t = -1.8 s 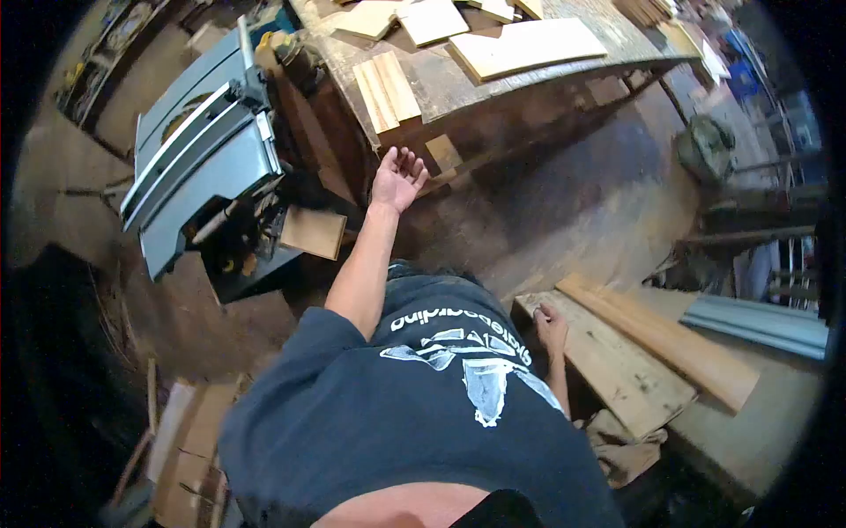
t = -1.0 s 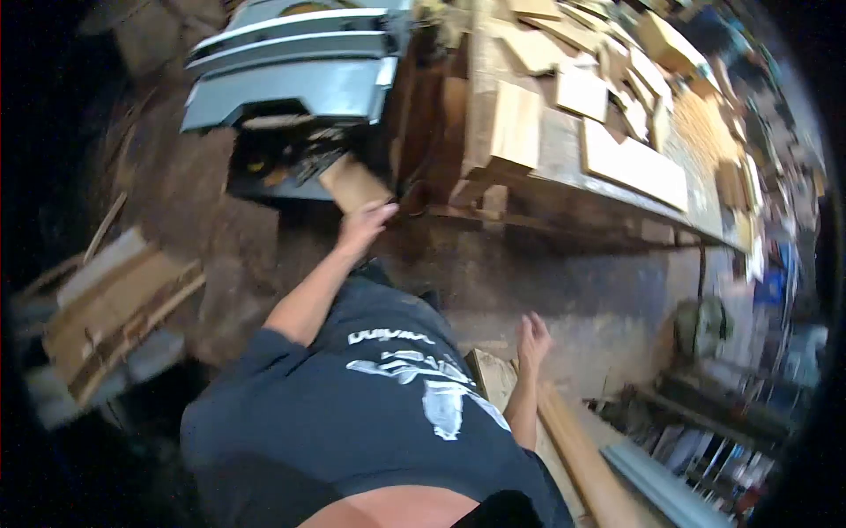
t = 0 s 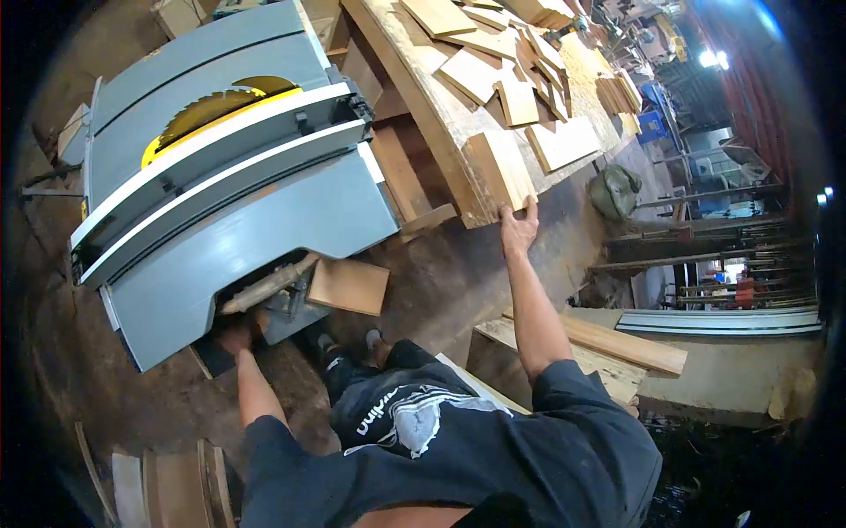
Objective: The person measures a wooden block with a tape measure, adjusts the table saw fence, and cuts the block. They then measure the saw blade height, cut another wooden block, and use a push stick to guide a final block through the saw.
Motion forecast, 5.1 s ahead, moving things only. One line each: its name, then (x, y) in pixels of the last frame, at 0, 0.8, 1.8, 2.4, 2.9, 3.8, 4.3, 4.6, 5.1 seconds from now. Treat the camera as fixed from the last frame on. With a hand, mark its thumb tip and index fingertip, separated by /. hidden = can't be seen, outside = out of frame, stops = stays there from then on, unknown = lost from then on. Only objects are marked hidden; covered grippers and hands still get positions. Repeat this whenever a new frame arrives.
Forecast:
yellow and black tape measure: (258, 374) (316, 449) (209, 454) (221, 463) (189, 438) (192, 440) (201, 455) (206, 453) (213, 451)
long rectangular wooden block: (514, 168) (424, 259) (156, 322) (156, 322) (161, 326) (161, 326) (161, 329) (169, 327) (172, 324)
left hand: (249, 315)/(226, 315) (291, 453)/(307, 440) (200, 460)/(189, 435) (155, 390)/(149, 371) (157, 343)/(153, 301) (155, 342)/(158, 306) (161, 342)/(159, 303) (167, 342)/(170, 307) (168, 341)/(170, 302)
right hand: (503, 205)/(529, 195) (465, 272)/(435, 279) (217, 482)/(191, 436) (223, 471)/(229, 427) (174, 442)/(206, 423) (175, 445)/(209, 422) (190, 454)/(195, 419) (200, 456)/(197, 417) (203, 454)/(198, 420)

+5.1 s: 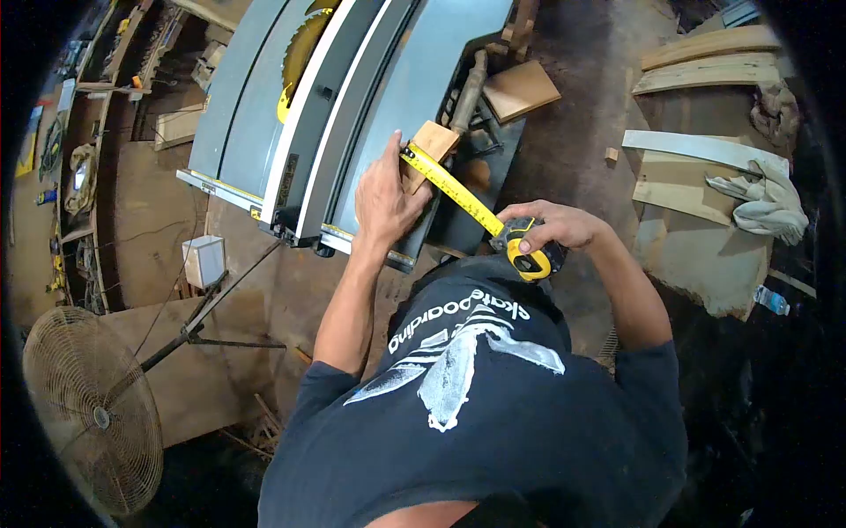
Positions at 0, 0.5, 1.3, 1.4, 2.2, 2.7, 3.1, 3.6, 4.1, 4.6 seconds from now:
left hand: (422, 183)/(401, 138) (424, 189)/(411, 150) (426, 189)/(413, 149) (427, 190)/(413, 149) (427, 190)/(412, 148) (428, 189)/(411, 147) (425, 190)/(412, 150) stops
right hand: (523, 255)/(496, 233) (532, 258)/(502, 232) (530, 253)/(497, 224) (531, 254)/(497, 225) (533, 249)/(497, 226) (533, 248)/(498, 226) (538, 248)/(500, 228) (540, 246)/(501, 227) stops

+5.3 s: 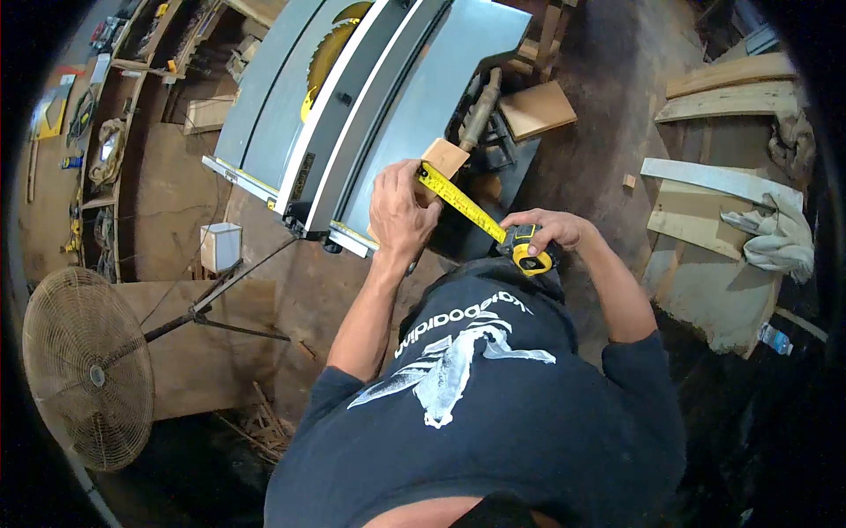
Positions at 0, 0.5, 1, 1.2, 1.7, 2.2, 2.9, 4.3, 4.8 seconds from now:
yellow and black tape measure: (527, 249) (526, 248) (530, 247) (532, 246) (535, 244) (536, 242) (550, 224) (276, 340) (230, 274)
long rectangular wooden block: (426, 180) (426, 181) (426, 181) (427, 181) (425, 181) (426, 179) (424, 183) (406, 188) (406, 188)
left hand: (429, 196)/(417, 162) (429, 195)/(417, 164) (429, 196)/(418, 162) (429, 196)/(417, 162) (431, 195)/(416, 164) (431, 195)/(412, 162) (432, 203)/(407, 173) (263, 320)/(278, 305) (231, 244)/(244, 248)
right hand: (533, 257)/(499, 237) (536, 256)/(501, 237) (537, 252)/(502, 235) (538, 251)/(502, 234) (539, 247)/(504, 232) (542, 244)/(506, 231) (550, 222)/(514, 219) (264, 356)/(272, 309) (279, 272)/(283, 251)

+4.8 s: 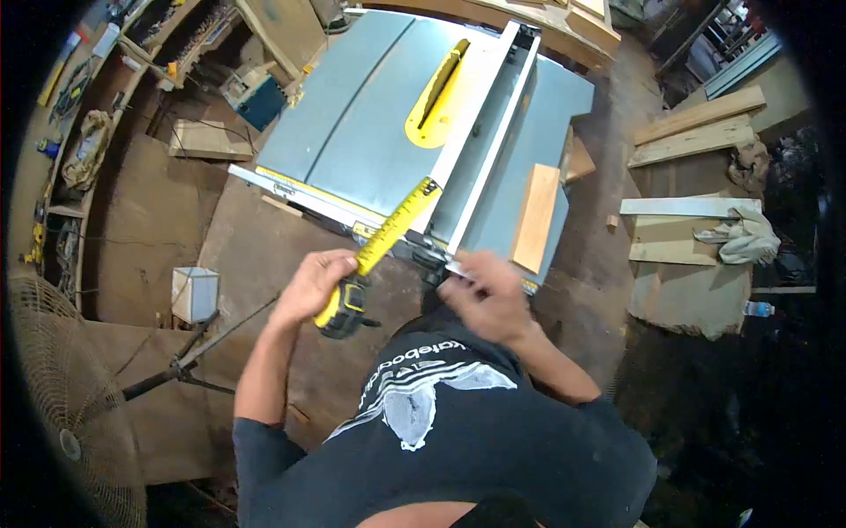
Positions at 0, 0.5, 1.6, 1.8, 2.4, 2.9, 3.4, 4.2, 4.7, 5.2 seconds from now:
yellow and black tape measure: (342, 305) (305, 154) (361, 70) (361, 67) (356, 70) (357, 71) (354, 73) (354, 69) (354, 75) (354, 80)
table saw fence: (482, 132) (482, 132) (501, 155) (504, 158) (490, 152) stops
left hand: (354, 263)/(363, 271) (338, 139)/(337, 150) (390, 52)/(393, 54) (391, 52)/(395, 55) (386, 54)/(394, 55) (388, 55)/(396, 54) (384, 55)/(392, 55) (385, 53)/(390, 55) (385, 61)/(390, 61) (385, 63)/(391, 62)
right hand: (454, 294)/(460, 268) (506, 228)/(550, 212) (424, 275)/(434, 271) (431, 281)/(445, 278) (425, 269)/(434, 267) (425, 274)/(433, 277) (429, 284)/(446, 278) stops

